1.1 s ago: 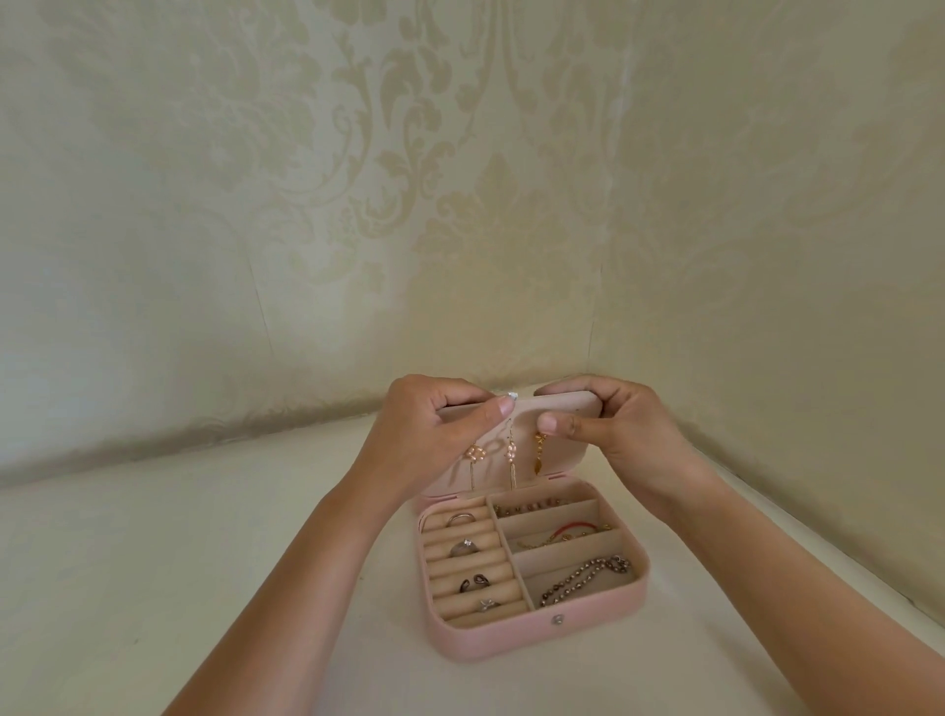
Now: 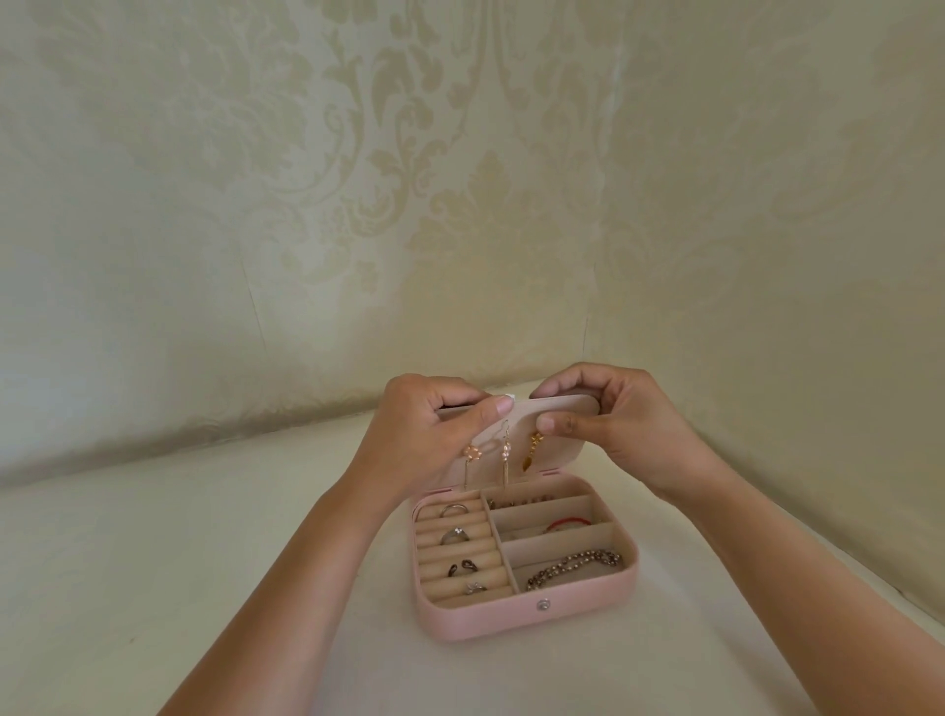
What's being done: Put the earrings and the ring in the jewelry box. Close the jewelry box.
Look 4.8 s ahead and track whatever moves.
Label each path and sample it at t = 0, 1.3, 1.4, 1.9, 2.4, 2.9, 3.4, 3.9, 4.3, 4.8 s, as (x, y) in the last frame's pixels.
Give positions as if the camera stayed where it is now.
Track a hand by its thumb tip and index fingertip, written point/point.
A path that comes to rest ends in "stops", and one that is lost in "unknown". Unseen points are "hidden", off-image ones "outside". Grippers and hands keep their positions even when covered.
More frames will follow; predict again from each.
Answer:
pink jewelry box: (518, 528) (522, 526) (520, 531) (522, 532) (515, 529) (526, 546) (529, 549) (531, 557) (522, 552) (491, 489)
left hand: (514, 399)/(504, 431) (513, 400)/(484, 435) (514, 404)/(487, 438) (477, 364)/(476, 426) (417, 458)/(411, 457) (430, 436)/(432, 438) (432, 384)/(468, 384) (467, 403)/(475, 371) (483, 412)/(478, 385) (451, 416)/(455, 387)
right hand: (535, 427)/(536, 402) (536, 422)/(529, 414) (539, 425)/(534, 415) (541, 422)/(538, 412) (550, 418)/(537, 422) (544, 399)/(553, 394) (548, 399)/(562, 371) (550, 401)/(547, 385) (565, 404)/(546, 384) (563, 529)/(536, 438)

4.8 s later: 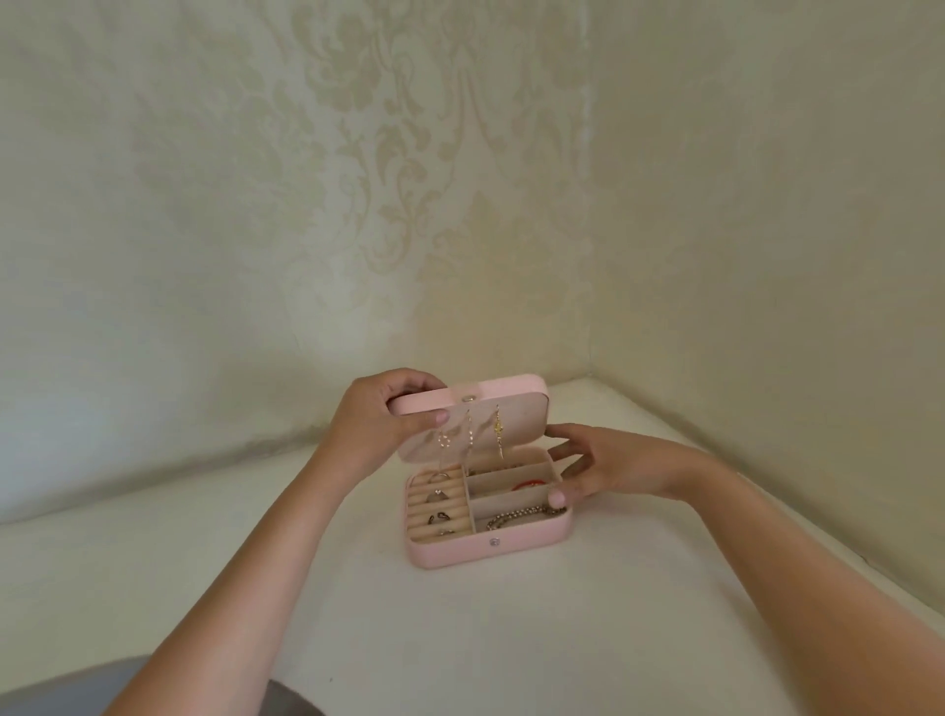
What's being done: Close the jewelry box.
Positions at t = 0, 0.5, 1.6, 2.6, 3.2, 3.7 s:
pink jewelry box: (483, 477) (492, 496) (488, 502) (574, 382) (568, 387) (567, 385)
left hand: (446, 417)/(445, 393) (491, 544)/(482, 468) (503, 561)/(498, 427) (596, 413)/(577, 335) (580, 418)/(542, 363) (545, 411)/(514, 367)
right hand: (543, 508)/(530, 434) (553, 541)/(515, 424) (555, 546)/(503, 448) (621, 418)/(610, 414) stops

